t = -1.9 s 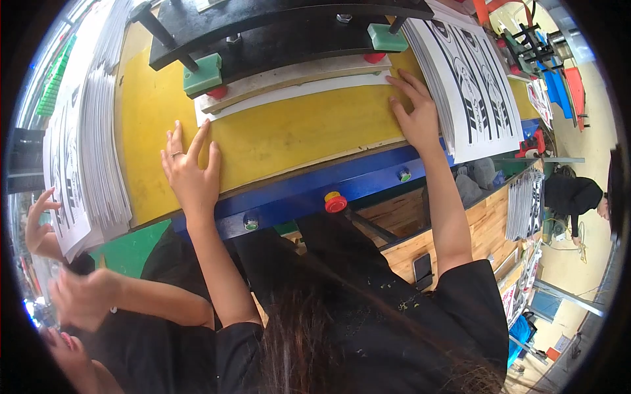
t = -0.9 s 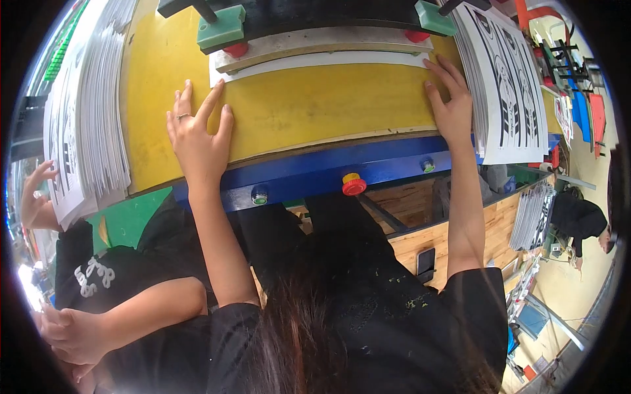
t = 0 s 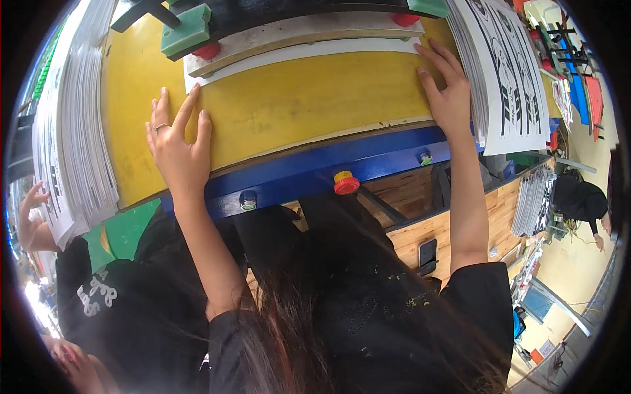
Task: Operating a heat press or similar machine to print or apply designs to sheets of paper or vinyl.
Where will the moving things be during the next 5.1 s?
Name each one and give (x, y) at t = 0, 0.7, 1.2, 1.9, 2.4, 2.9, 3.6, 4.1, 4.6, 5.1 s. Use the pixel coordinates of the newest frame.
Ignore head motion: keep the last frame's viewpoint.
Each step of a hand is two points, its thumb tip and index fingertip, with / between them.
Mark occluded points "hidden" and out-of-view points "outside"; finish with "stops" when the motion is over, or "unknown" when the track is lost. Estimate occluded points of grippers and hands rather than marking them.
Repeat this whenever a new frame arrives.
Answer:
left hand: (203, 113)/(197, 87) (198, 116)/(193, 89) (197, 112)/(191, 84) (212, 141)/(203, 119) (260, 178)/(207, 126) (260, 179)/(219, 130) (301, 184)/(305, 177) (301, 174)/(306, 167) (303, 174)/(305, 166) (304, 181)/(306, 175)
right hand: (422, 70)/(419, 48) (419, 71)/(417, 49) (420, 68)/(419, 43) (423, 83)/(435, 55) (425, 143)/(432, 75) (423, 145)/(425, 96) (303, 180)/(293, 182) (304, 170)/(297, 173) (303, 178)/(294, 179) (304, 182)/(296, 179)

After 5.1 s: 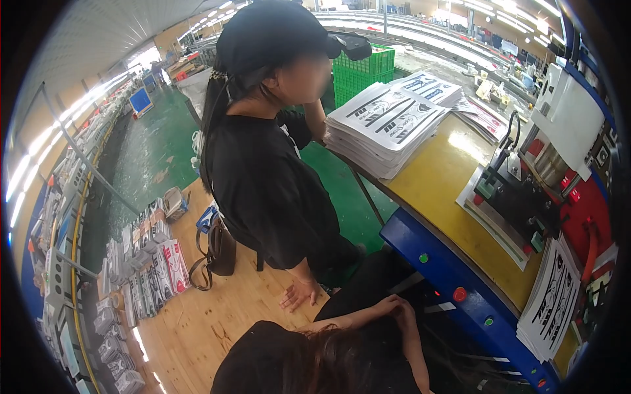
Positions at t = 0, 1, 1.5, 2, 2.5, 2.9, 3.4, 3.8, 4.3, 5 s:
white Super Stroke printed sheet: (488, 230) (488, 230) (489, 237) (451, 255) (450, 257) (452, 255) (426, 287) (423, 293) (428, 287) (439, 278)
left hand: (400, 302)/(403, 302) (389, 303)/(392, 306) (388, 306)/(392, 308) (380, 270)/(404, 286) (392, 256)/(401, 256) (402, 270)/(404, 266) (397, 264)/(404, 271) (398, 283)/(405, 273) (383, 272)/(396, 280) (402, 269)/(404, 272)
right hand: (399, 303)/(395, 298) (512, 281)/(523, 272) (495, 281)/(501, 280) (375, 317)/(376, 307) (429, 323)/(425, 312) (450, 317)/(444, 313) (458, 315)/(449, 309) (449, 311)/(448, 302) (447, 307)/(455, 295) (457, 306)/(467, 293)

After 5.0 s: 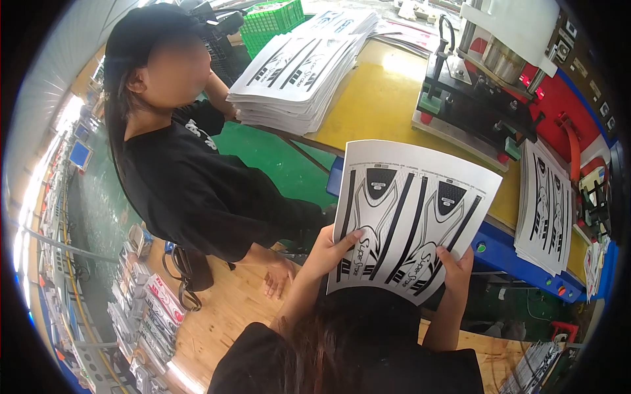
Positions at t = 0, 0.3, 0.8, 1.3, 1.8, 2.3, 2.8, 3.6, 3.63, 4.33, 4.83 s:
white Super Stroke printed sheet: (406, 225) (408, 227) (388, 222) (383, 217) (358, 194) (304, 46) (293, 55) (293, 64) stops
left hand: (360, 229)/(365, 230) (357, 233)/(361, 237) (329, 233)/(335, 218) (326, 227)/(330, 214) (318, 221)/(332, 220) (343, 252)/(349, 248) (341, 250)/(346, 247) (339, 249)/(345, 248) stops
right hand: (439, 248)/(446, 229) (446, 262)/(452, 236) (435, 267)/(441, 243) (430, 262)/(435, 238) (406, 193)/(405, 173) (341, 33)/(364, 26) (291, 86)/(289, 73) (392, 326)/(273, 283) (456, 382)/(271, 358) unknown

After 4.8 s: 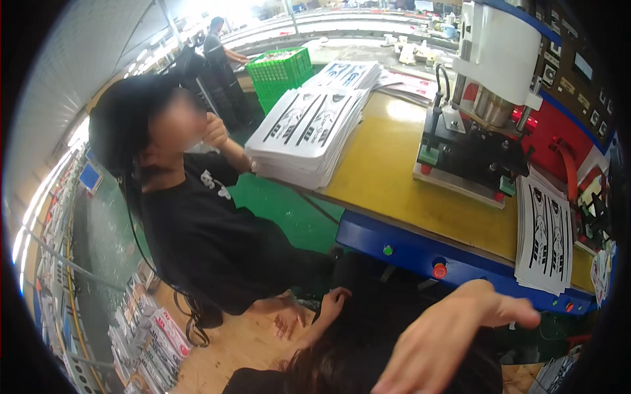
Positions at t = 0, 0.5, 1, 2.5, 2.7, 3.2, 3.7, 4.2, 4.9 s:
white Super Stroke printed sheet: (545, 233) (545, 233) (556, 237) (448, 212) (463, 216) (464, 213) (463, 198) (460, 196) (458, 195)
left hand: (346, 292)/(352, 291) (350, 290)/(356, 289) (347, 291)/(354, 290) (348, 221)/(373, 216) (345, 227)/(355, 217) (397, 199)/(402, 193) (400, 194)/(407, 189) stops
right hand: (544, 331)/(434, 392) (537, 265)/(554, 255) (539, 276)/(544, 274) (466, 261)/(474, 236) (485, 257)/(491, 239) (501, 240)/(506, 233) (503, 237)/(509, 223) stops

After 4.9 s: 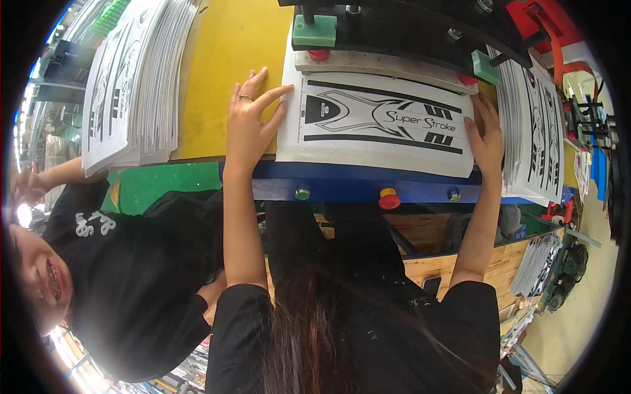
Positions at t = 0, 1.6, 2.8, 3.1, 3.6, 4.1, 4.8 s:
left hand: (283, 104)/(289, 88) (272, 105)/(282, 88) (273, 105)/(283, 89) (274, 104)/(284, 87) (271, 104)/(280, 87) (270, 105)/(280, 89) (276, 100)/(281, 85)

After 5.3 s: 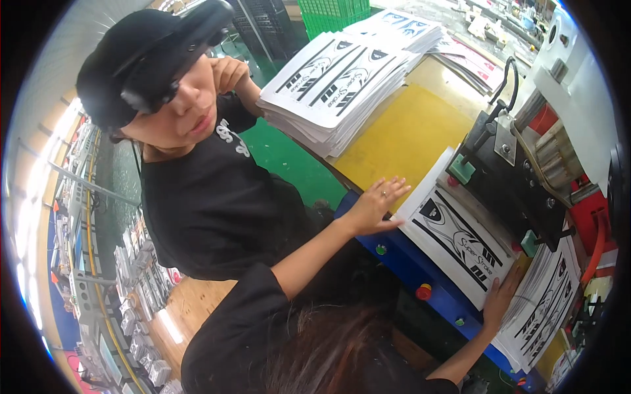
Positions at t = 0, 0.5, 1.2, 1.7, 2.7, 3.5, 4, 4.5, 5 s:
left hand: (402, 220)/(409, 188) (385, 246)/(406, 206) (388, 253)/(399, 230) (367, 273)/(376, 276) unknown
right hand: (496, 283)/(516, 265) (465, 321)/(502, 287) (448, 313)/(472, 290) (367, 278)/(365, 272) (373, 278)/(367, 273) (370, 278)/(364, 273) (458, 316)/(459, 310) (493, 274)/(509, 265) (487, 284)/(502, 274)

